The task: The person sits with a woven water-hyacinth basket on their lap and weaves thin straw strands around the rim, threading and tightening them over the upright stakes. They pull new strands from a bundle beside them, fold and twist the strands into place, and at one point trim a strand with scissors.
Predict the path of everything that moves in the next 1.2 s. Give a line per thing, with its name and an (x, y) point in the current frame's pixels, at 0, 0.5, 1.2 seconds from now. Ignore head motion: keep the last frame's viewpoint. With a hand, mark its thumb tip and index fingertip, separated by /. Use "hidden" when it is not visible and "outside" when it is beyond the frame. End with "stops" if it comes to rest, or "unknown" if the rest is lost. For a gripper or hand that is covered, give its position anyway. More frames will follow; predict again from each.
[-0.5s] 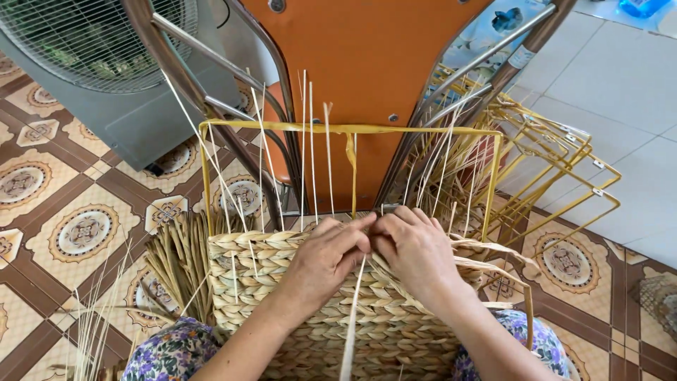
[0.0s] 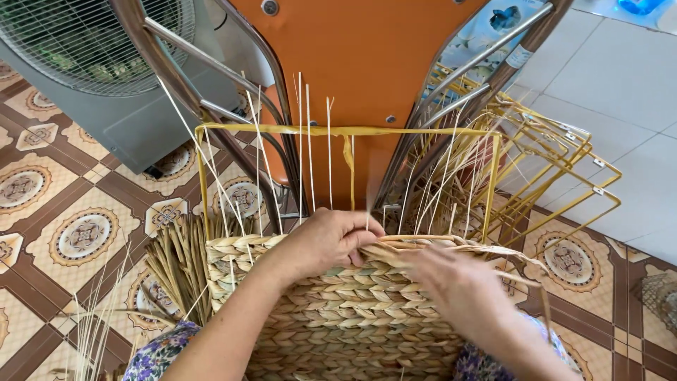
bunch of water-hyacinth weaving strands: (444, 248) (459, 245) (438, 248)
thin white straw strand: (368, 217) (370, 262) (428, 270)
left hand: (380, 241)/(380, 242) (369, 244)/(370, 236) (383, 250)/(394, 247)
right hand: (409, 272)/(406, 253) (406, 254)/(393, 231) (435, 256)/(445, 239)

